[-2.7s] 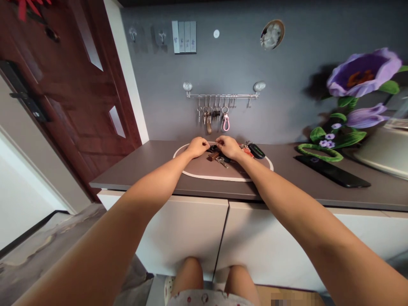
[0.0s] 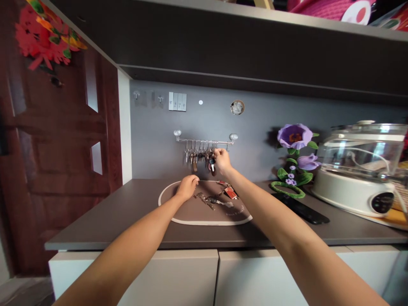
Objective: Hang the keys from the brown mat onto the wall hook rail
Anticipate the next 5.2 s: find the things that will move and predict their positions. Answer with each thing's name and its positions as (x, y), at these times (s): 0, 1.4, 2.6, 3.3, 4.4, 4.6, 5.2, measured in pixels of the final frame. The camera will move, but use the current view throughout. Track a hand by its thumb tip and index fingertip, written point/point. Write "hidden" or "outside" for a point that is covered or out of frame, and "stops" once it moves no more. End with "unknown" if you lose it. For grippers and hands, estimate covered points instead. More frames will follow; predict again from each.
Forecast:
bunch of silver keys: (212, 201) (212, 201) (212, 201) (212, 201) (198, 187) stops
left hand: (197, 179)/(199, 184) (197, 180)/(199, 183) (199, 199)/(200, 190) (196, 187)/(193, 190) (190, 174)/(192, 175) stops
right hand: (216, 148)/(216, 151) (215, 152)/(214, 154) (212, 184)/(208, 181) (210, 185)/(206, 182) (200, 189)/(197, 186) (199, 190)/(195, 186) (199, 186)/(197, 186)

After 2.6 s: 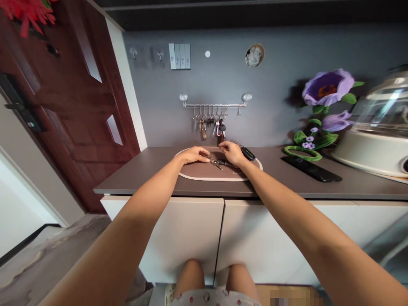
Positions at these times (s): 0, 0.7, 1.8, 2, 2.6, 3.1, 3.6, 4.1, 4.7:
bunch of silver keys: (218, 162) (218, 162) (207, 149) (207, 148) (208, 149) (214, 150) (219, 148) (224, 140) (227, 123)
left hand: (209, 162)/(210, 155) (206, 152)/(204, 155) (200, 139)/(202, 141) (199, 139)/(202, 140) (200, 140)/(203, 141) (204, 145)/(202, 140) (214, 149)/(214, 149) stops
right hand: (222, 148)/(218, 146) (220, 150)/(216, 148) (210, 153)/(207, 150) (209, 154)/(205, 150) (209, 150)/(207, 151) (218, 141)/(217, 143) (221, 138)/(221, 141) (227, 128)/(226, 134) (231, 110)/(229, 116)

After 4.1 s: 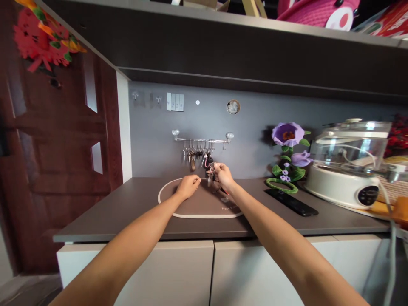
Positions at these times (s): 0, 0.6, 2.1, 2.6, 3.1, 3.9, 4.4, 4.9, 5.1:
bunch of silver keys: (211, 173) (214, 157) stops
left hand: (201, 180)/(201, 185) (200, 179)/(201, 183) (200, 180)/(200, 185) (206, 183)/(207, 183) (221, 179)/(221, 181) (220, 179)/(222, 180) (219, 174)/(220, 174) stops
right hand: (214, 162)/(213, 166) (216, 145)/(215, 151) (215, 153)/(214, 154) (224, 166)/(222, 164) (235, 180)/(231, 177) (232, 182)/(227, 179) (228, 182)/(225, 180) (226, 181)/(224, 181) (228, 179)/(226, 180)

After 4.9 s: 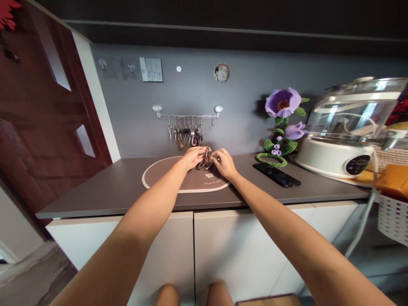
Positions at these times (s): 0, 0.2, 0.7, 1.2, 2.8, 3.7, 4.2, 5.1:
keys with red tag and black fob: (207, 160) (207, 159) (210, 160) (211, 152) (204, 135) (201, 137) stops
right hand: (212, 157)/(211, 157) (214, 154)/(212, 156) (217, 148)/(216, 152) (215, 140)/(215, 144) (207, 122)/(206, 126) (209, 130)/(208, 130) (210, 156)/(210, 153) (207, 156)/(206, 159)

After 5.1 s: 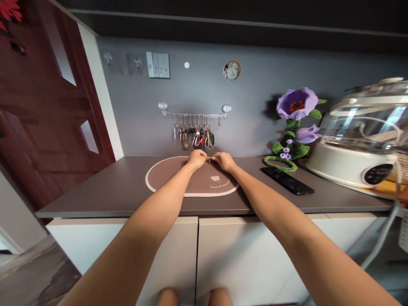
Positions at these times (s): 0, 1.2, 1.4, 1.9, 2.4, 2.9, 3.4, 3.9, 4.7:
small key with red tag: (210, 159) (212, 155) (212, 155) (208, 151) (213, 147) (222, 133) (222, 132) (220, 134) (218, 132)
left hand: (205, 158)/(208, 158) (207, 151)/(209, 153) (207, 149)/(208, 150) (206, 146)/(207, 147) (210, 144)/(210, 145) (208, 144)/(209, 148) (206, 145)/(208, 147) (207, 147)/(206, 144) (184, 176)/(173, 143)
right hand: (212, 158)/(211, 160) (214, 149)/(212, 151) (213, 150)/(211, 152) (210, 149)/(210, 149) (215, 142)/(215, 146) (225, 126)/(224, 130) (224, 125)/(223, 127) (223, 131)/(223, 132) (204, 173)/(215, 145)

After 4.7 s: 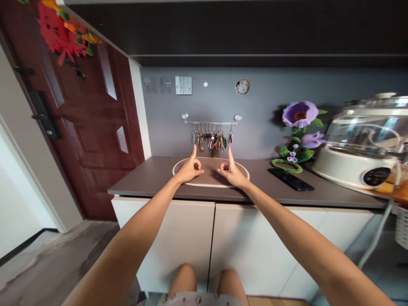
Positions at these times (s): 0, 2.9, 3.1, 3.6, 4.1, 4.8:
keys with pink loop: (211, 142) hidden (207, 157) (200, 165) stops
keys with brown leather strap: (214, 149) hidden (215, 168) (217, 171) (217, 171) hidden
keys with red tag and black fob: (221, 142) hidden (219, 156) (225, 164) stops
keys with tan oval fob: (201, 144) (203, 140) (197, 155) (187, 165) (187, 165) hidden
left hand: (204, 172)/(195, 147) (202, 135)/(208, 132) (195, 151)/(199, 149) (192, 150)/(193, 154) (191, 154)/(195, 153) (179, 147)/(177, 164)

